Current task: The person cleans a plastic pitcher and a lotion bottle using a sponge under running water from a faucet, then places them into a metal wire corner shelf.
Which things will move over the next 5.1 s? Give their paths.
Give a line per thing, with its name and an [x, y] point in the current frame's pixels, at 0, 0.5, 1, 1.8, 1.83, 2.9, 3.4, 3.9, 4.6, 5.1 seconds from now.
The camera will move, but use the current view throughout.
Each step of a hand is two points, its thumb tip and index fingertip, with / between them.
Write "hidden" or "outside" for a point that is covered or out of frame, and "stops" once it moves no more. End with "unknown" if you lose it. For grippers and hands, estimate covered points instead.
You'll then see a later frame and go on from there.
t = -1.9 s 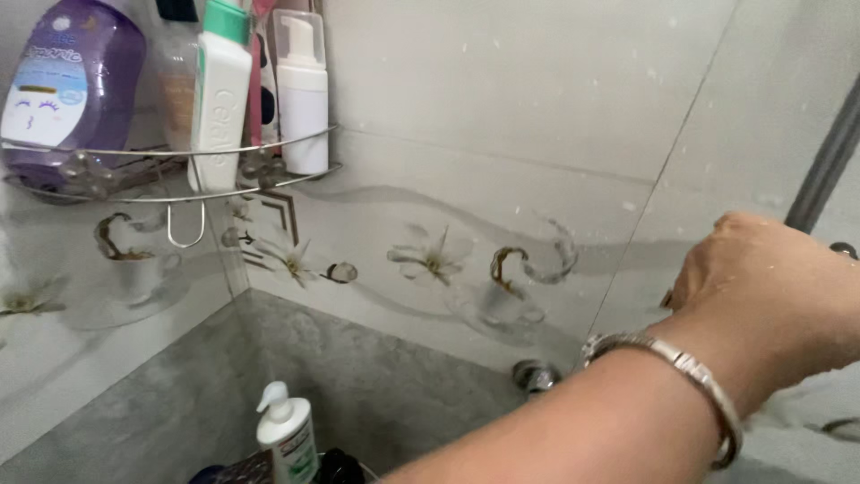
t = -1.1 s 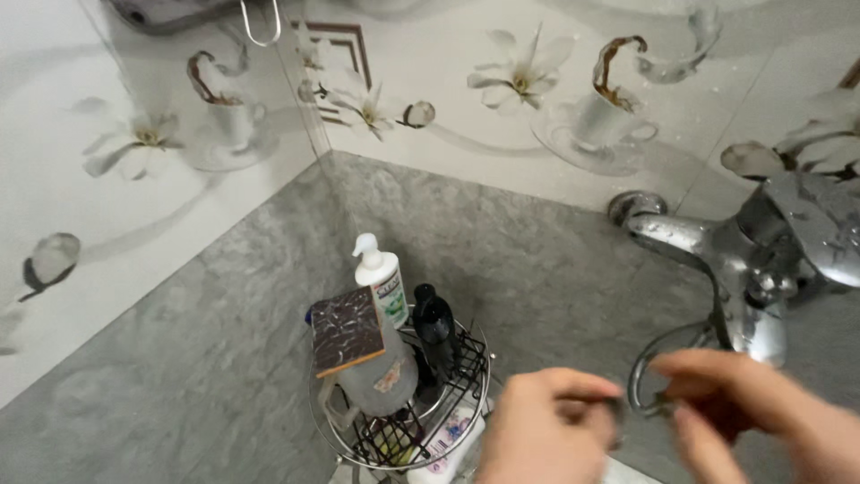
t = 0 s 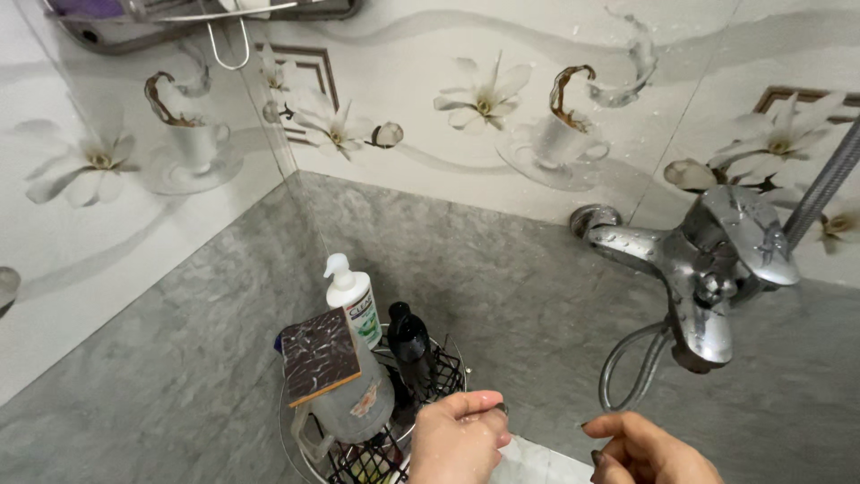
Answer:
black Sunsilk pump bottle: [411, 351] [411, 351] [411, 351] [411, 351] [411, 351] [467, 378] [470, 391] [514, 412] [621, 437] [638, 464]
chrome faucet lever: [746, 234] [746, 234] [746, 234] [746, 234] [746, 234] [758, 235] [755, 231] [729, 227] stops
left hand: [500, 417]/[498, 403] [497, 397]/[494, 382] [425, 411]/[406, 396] [408, 345]/[400, 289] [411, 348]/[408, 291] [449, 324]/[442, 324] [463, 336]/[456, 336] [500, 338]/[492, 340] [506, 261]/[512, 281] [613, 423]/[589, 418]
right hand: [600, 455]/[597, 432] [617, 442]/[610, 415] [642, 470]/[630, 442] outside outside [787, 310]/[773, 244] [783, 279]/[763, 236] [703, 391]/[736, 354] [562, 479]/[583, 399] [755, 335]/[784, 296]

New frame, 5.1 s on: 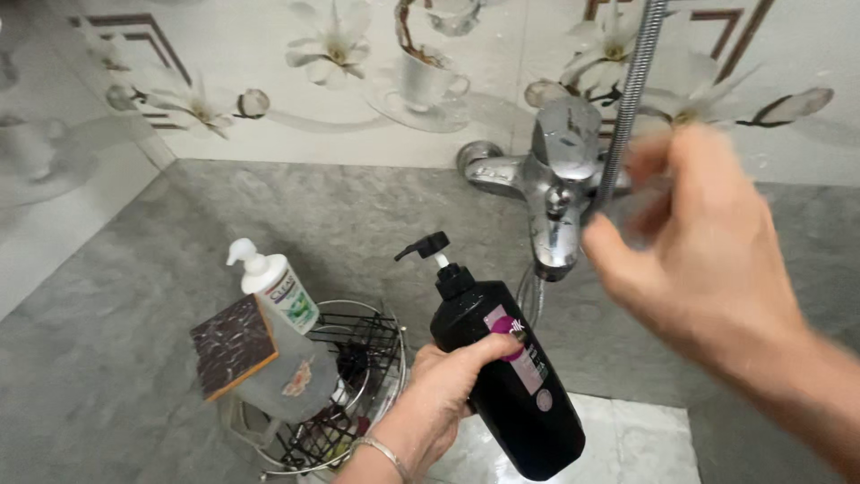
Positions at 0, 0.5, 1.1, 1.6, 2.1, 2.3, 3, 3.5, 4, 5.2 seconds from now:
black Sunsilk pump bottle: [507, 374] [546, 382] [537, 384] [535, 351] [544, 405] [556, 415] [549, 398] [488, 347] [481, 338] [522, 413]
chrome faucet lever: [568, 134] [577, 116] [558, 120] stops
left hand: [509, 344]/[499, 346] [531, 338]/[534, 345] [465, 300]/[525, 317] [473, 305]/[499, 329] [466, 309]/[486, 323] [487, 308]/[502, 321] [500, 331]/[514, 338] [458, 311]/[474, 317] [513, 338]/[498, 332] [550, 438]/[523, 393]
right hand: [604, 238]/[627, 198] [603, 160]/[616, 118] [533, 341]/[529, 370] [520, 353]/[521, 373] [521, 404]/[525, 401] [512, 361]/[527, 384] [531, 309]/[527, 340] [553, 318]/[522, 349] [560, 343]/[531, 352] [519, 309]/[500, 334]

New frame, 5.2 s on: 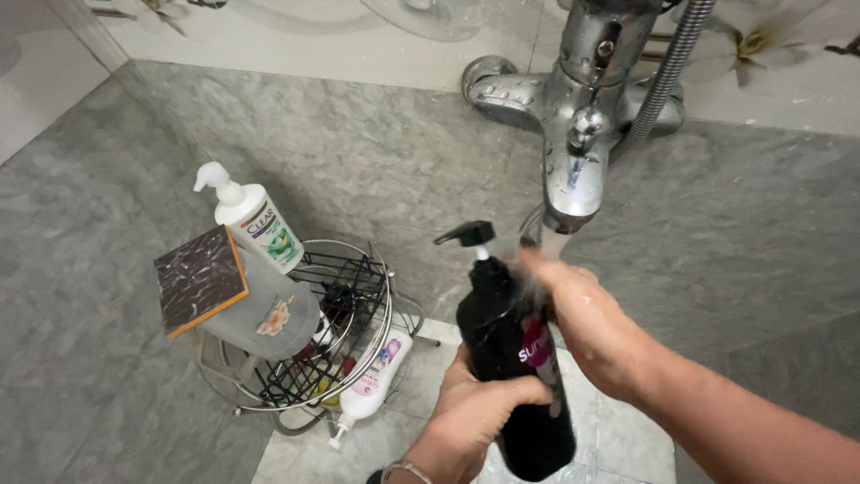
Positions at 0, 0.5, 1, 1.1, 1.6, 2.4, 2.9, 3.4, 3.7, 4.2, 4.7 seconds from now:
black Sunsilk pump bottle: [519, 366] [517, 360] [519, 347] [522, 355] [513, 337] [543, 347] [532, 348] stops
chrome faucet lever: [615, 7] [615, 7] [615, 7] [615, 7] [615, 7] [615, 7] [631, 4] [622, 22] [629, 6] outside outside
left hand: [545, 393]/[520, 345] [540, 403]/[518, 347] [550, 385]/[524, 336] [564, 381]/[526, 329] [523, 351]/[524, 323] [566, 324]/[540, 308] [572, 346]/[520, 316] [571, 355]/[519, 321] [569, 357]/[518, 323] stops
right hand: [526, 256]/[501, 282] [514, 236]/[502, 254] [482, 314]/[519, 299] [485, 305]/[520, 297] [500, 295]/[507, 285] [655, 190]/[669, 170] [686, 15]/outside [659, 50]/[640, 18] [670, 27]/[651, 3] [668, 10]/outside [676, 23]/outside

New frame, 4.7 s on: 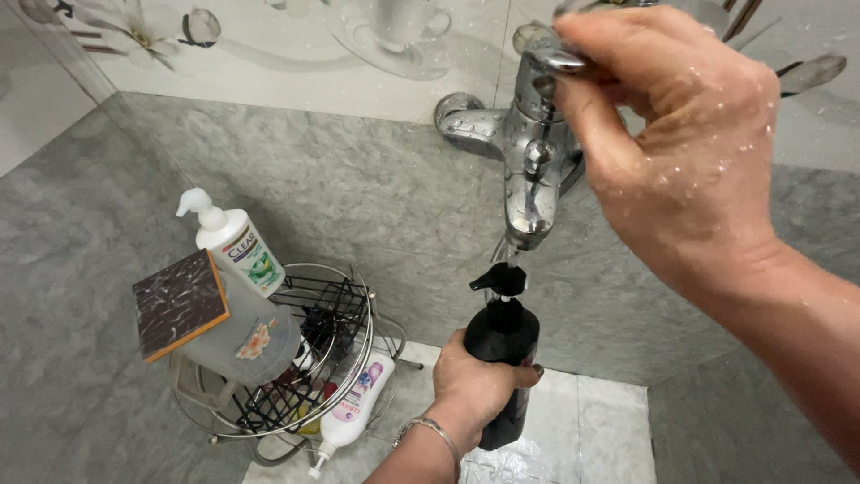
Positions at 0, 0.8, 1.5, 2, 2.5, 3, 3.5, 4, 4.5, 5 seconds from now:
black Sunsilk pump bottle: [503, 364] [509, 363] [499, 340] [480, 299] [472, 321] [500, 335] [332, 277] [306, 269] [310, 285] [322, 276]
left hand: [536, 377]/[495, 344] [541, 375]/[523, 342] [479, 314]/[488, 311] [448, 305]/[489, 323] [438, 354]/[477, 370] [495, 328]/[472, 283] [352, 279]/[310, 249] [322, 269]/[271, 245] [334, 292]/[292, 275] [342, 277]/[294, 260]
right hand: [589, 84]/[570, 40] [468, 262]/[471, 280] [498, 293]/[498, 306] [474, 303]/[484, 307] [466, 348]/[473, 304] [518, 363]/[516, 320] [487, 314]/[486, 307] [508, 309]/[489, 313] [503, 312]/[483, 319] [503, 316]/[485, 323]

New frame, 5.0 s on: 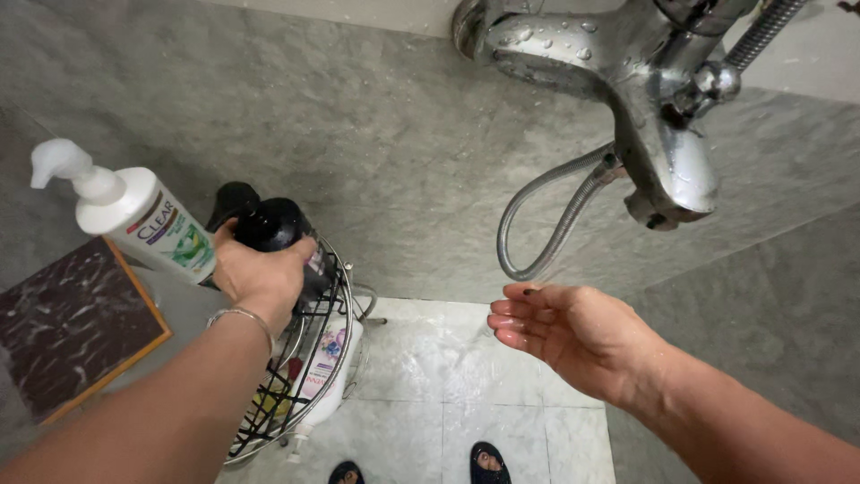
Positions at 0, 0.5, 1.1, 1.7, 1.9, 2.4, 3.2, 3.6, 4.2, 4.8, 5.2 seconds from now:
white Clear pump bottle: [145, 223] [145, 223] [145, 223] [168, 218] [140, 193] [5, 92] [591, 369] [588, 375] [577, 361] [492, 277] [526, 279]
left hand: [309, 243]/[237, 224] [319, 249]/[231, 236] [225, 230]/[150, 208] [126, 165]/[99, 152] [85, 122]/[48, 100] outside [575, 234]/[560, 232] [486, 204]/[520, 242] [518, 288]/[558, 286] [455, 236]/[492, 232] [511, 231]/[500, 225]
right hand: [534, 286]/[506, 293] [535, 280]/[504, 288] [536, 290]/[509, 295] [544, 282]/[513, 287] [540, 278]/[513, 281] [518, 268]/[501, 264] [567, 377]/[553, 325] [569, 382]/[544, 334] [538, 254]/[513, 297] [543, 304]/[515, 306] [580, 296]/[543, 272]

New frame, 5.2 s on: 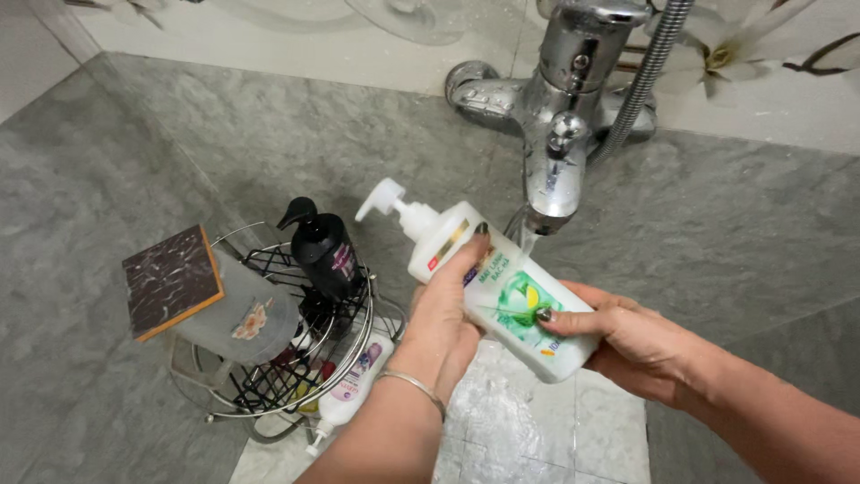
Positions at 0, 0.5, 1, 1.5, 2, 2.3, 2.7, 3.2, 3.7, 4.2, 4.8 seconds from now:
white Clear pump bottle: [500, 289] [512, 310] [427, 286] [121, 143] [166, 153] [211, 203] [239, 236] [244, 246] [237, 240] stops
left hand: [488, 247]/[489, 247] [502, 280]/[509, 280] [472, 308]/[447, 257] [228, 215]/[239, 170] [210, 179]/[199, 138] [237, 222]/[231, 180] [246, 254]/[247, 215] [244, 263]/[250, 229] [224, 252]/[237, 219] [144, 215]/[134, 175] [479, 321]/[486, 322]
right hand: [540, 305]/[526, 291] [565, 306]/[535, 318] [521, 295]/[513, 302] [532, 271]/[510, 281] [467, 310]/[452, 318] [418, 316]/[404, 328] [407, 327]/[394, 337] [415, 332]/[402, 343] [418, 340]/[404, 350] [433, 320]/[423, 327] [517, 303]/[503, 306]

